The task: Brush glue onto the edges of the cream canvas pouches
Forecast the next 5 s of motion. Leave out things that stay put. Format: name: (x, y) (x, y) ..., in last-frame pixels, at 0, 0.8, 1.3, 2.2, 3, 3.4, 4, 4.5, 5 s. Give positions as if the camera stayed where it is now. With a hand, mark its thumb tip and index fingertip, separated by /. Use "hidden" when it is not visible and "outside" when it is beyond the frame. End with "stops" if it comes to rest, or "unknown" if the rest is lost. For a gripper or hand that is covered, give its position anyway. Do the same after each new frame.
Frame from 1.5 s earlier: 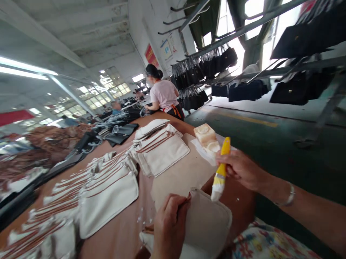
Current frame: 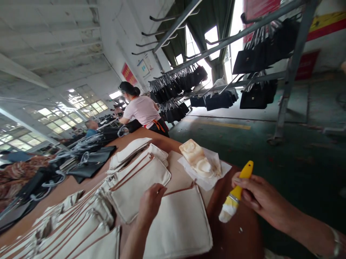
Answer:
yellow glue brush: (236, 193) (294, 192) (284, 190) (235, 196) (263, 225) (284, 197) (256, 183) (233, 187) (230, 191)
cream canvas pouch: (176, 223) (178, 243) (183, 233) outside outside outside outside stops
left hand: (165, 187)/(165, 192) (168, 223)/(170, 219) (194, 199)/(193, 195) (209, 235)/(214, 227) outside (199, 233)/(199, 227) (156, 241)/(156, 240) (203, 216)/(202, 220) (214, 236)/(211, 236)
right hand: (234, 177)/(234, 186) (293, 176)/(292, 186) (283, 174)/(284, 183) (232, 193)/(234, 198) (249, 209)/(254, 222) (282, 186)/(281, 198) (256, 171)/(258, 179) (232, 177)/(235, 184) (224, 185)/(230, 194)

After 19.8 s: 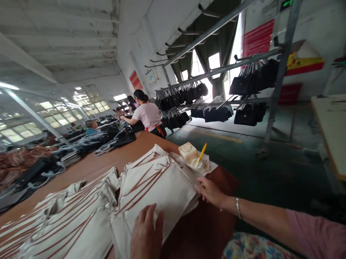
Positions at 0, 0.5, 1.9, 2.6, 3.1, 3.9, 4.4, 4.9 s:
yellow glue brush: (202, 154) (202, 154) (214, 157) (206, 154) (201, 160) (213, 163) (237, 127) (219, 159)
cream canvas pouch: (157, 216) (169, 198) (175, 197) (183, 199) (190, 199) (197, 206) (184, 183) (111, 212)
left hand: (159, 215)/(157, 207) (167, 171)/(166, 170) (169, 181)/(170, 182) (180, 180)/(178, 182) (185, 185)/(185, 184) (193, 195)/(194, 196) (153, 144)/(173, 167) (157, 204)/(152, 215)
right hand: (196, 184)/(196, 181) (200, 153)/(203, 157) (212, 152)/(211, 156) (203, 148)/(204, 153) (200, 152)/(201, 158) (207, 155)/(211, 161) (241, 117)/(241, 123) (220, 150)/(220, 155)

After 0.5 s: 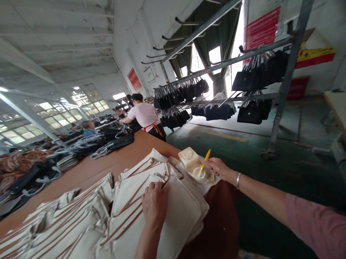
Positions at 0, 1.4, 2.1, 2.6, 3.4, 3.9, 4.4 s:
yellow glue brush: (205, 161) (221, 166) (214, 174) (208, 186) (227, 198) (264, 144) (230, 178)
cream canvas pouch: (168, 223) (175, 221) (184, 233) (193, 236) (204, 252) (184, 249) outside
left hand: (165, 187)/(164, 185) (168, 201)/(168, 200) (180, 208)/(178, 205) (188, 217)/(188, 211) (199, 239)/(199, 238) (111, 224)/(164, 231) (152, 237)/(145, 253)
right hand: (204, 161)/(207, 165) (218, 161)/(217, 166) (211, 168)/(211, 174) (207, 177)/(208, 184) (218, 186)/(224, 195) (272, 131)/(274, 142) (232, 167)/(232, 174)

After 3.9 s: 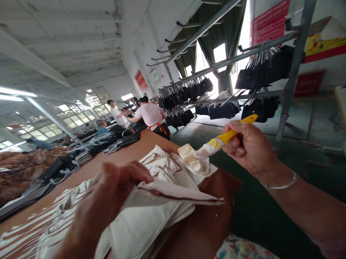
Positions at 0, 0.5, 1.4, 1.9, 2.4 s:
yellow glue brush: (225, 137) (211, 166) (198, 175) (195, 176) (189, 186)
cream canvas pouch: (162, 201) (99, 223) stops
cream canvas pouch: hidden (157, 224) (172, 227) (176, 229) (177, 235)
left hand: (117, 169)/(148, 186) (150, 210)/(144, 221) (177, 200)/(180, 202) (180, 204)/(183, 204) (181, 213)/(184, 213)
right hand: (228, 128)/(228, 135) (213, 158)/(213, 163) (196, 168)/(200, 172) (190, 172)/(193, 178) (186, 180)/(192, 185)

